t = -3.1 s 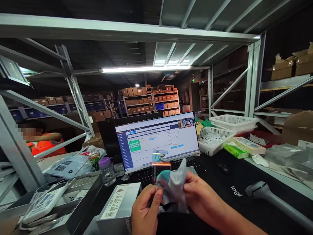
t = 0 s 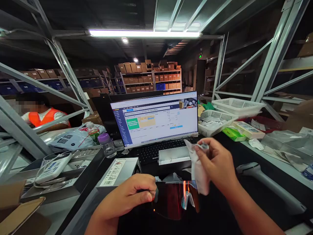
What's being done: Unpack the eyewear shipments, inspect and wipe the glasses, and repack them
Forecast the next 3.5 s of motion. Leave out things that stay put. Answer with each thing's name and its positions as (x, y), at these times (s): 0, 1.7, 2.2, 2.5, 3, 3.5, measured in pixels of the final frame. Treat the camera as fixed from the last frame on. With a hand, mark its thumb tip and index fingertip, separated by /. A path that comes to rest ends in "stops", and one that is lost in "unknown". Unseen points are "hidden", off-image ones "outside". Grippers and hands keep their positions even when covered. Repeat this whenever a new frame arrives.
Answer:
sunglasses with red-teal mirrored lens: (179, 198) (182, 166) (176, 158) (176, 155) (185, 155) (178, 155)
light grey cleaning cloth: (200, 167) (182, 171) (180, 166) (170, 172) (181, 176) (173, 176)
right hand: (195, 149)/(197, 147) (184, 177)/(204, 182) (193, 152)/(201, 163) (175, 167)/(191, 175) (183, 164)/(199, 171) (175, 164)/(189, 170)

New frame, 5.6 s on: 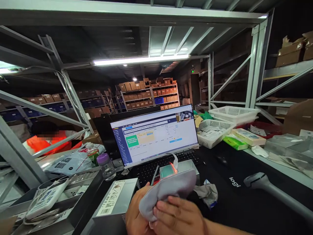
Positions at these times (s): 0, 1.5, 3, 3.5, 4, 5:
sunglasses with red-teal mirrored lens: (167, 174) (169, 185) (170, 185) (176, 180) (166, 181) (173, 182)
light grey cleaning cloth: (167, 191) (184, 165) (177, 192) (189, 195) (171, 192) hidden
left hand: (147, 202)/(158, 193) (167, 195)/(164, 196) (175, 206)/(168, 196) (178, 207)/(172, 198) (168, 195)/(163, 193) (175, 203)/(170, 200)
right hand: (161, 228)/(151, 229) (180, 176)/(171, 172) (168, 202)/(170, 189) (181, 173)/(177, 168) (177, 189)/(165, 173) unknown

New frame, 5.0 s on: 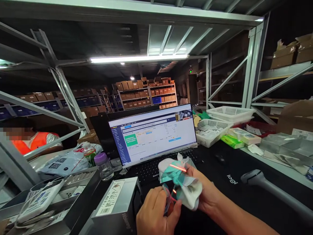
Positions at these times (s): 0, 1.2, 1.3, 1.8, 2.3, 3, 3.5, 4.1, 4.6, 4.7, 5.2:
sunglasses with red-teal mirrored lens: (175, 179) (163, 168) (162, 167) (172, 159) (181, 210) (181, 197) (170, 186) (167, 180) (166, 181) (166, 180) (164, 183)
light grey cleaning cloth: hidden (174, 194) (175, 197) (182, 173) (179, 204) (193, 188) (196, 159) (176, 180) (197, 158) (193, 171) (172, 205)
left hand: (177, 200)/(171, 197) (167, 199)/(168, 175) (173, 201)/(168, 173) (159, 202)/(166, 180) (166, 216)/(174, 186) (165, 198)/(171, 185) (157, 194)/(160, 182) (155, 193)/(157, 182) (151, 190)/(153, 178) (151, 189)/(152, 178) (157, 190)/(150, 182)

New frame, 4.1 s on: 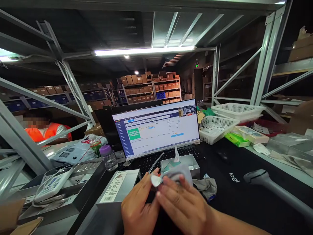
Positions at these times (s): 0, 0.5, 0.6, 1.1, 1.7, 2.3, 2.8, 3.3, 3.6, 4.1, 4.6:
sunglasses with red-teal mirrored lens: (167, 175) (166, 176) (166, 175) (164, 178) (165, 174) (172, 176) (172, 183) (173, 190) (173, 194) (164, 177) (163, 176)
light grey cleaning cloth: (177, 176) (199, 155) (194, 168) (171, 200) (168, 190) (176, 196) (189, 193) (193, 198) (194, 202) (195, 179) (170, 193)
left hand: (155, 187)/(157, 177) (151, 183)/(153, 172) (151, 183)/(152, 172) (157, 184)/(151, 176) (157, 190)/(156, 182) (160, 189)/(162, 177) (156, 189)/(161, 178) (157, 193)/(162, 184) (155, 197)/(163, 186) (146, 185)/(147, 175) (154, 185)/(152, 177)
right hand: (175, 206)/(159, 195) (201, 145)/(195, 144) (195, 148)/(190, 150) (174, 196)/(164, 180) (172, 192)/(180, 181) (176, 191)/(190, 181) (184, 184)/(197, 173) (187, 190)/(201, 174) (188, 194)/(201, 175) (195, 165)/(204, 163) (174, 207)/(184, 187)

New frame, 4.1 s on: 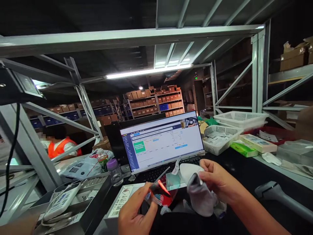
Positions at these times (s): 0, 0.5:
light grey cleaning cloth: (198, 189) (174, 204)
left hand: (152, 196)/(153, 186) (159, 197)/(158, 188)
right hand: (197, 175)/(206, 173) (178, 217)/(188, 198)

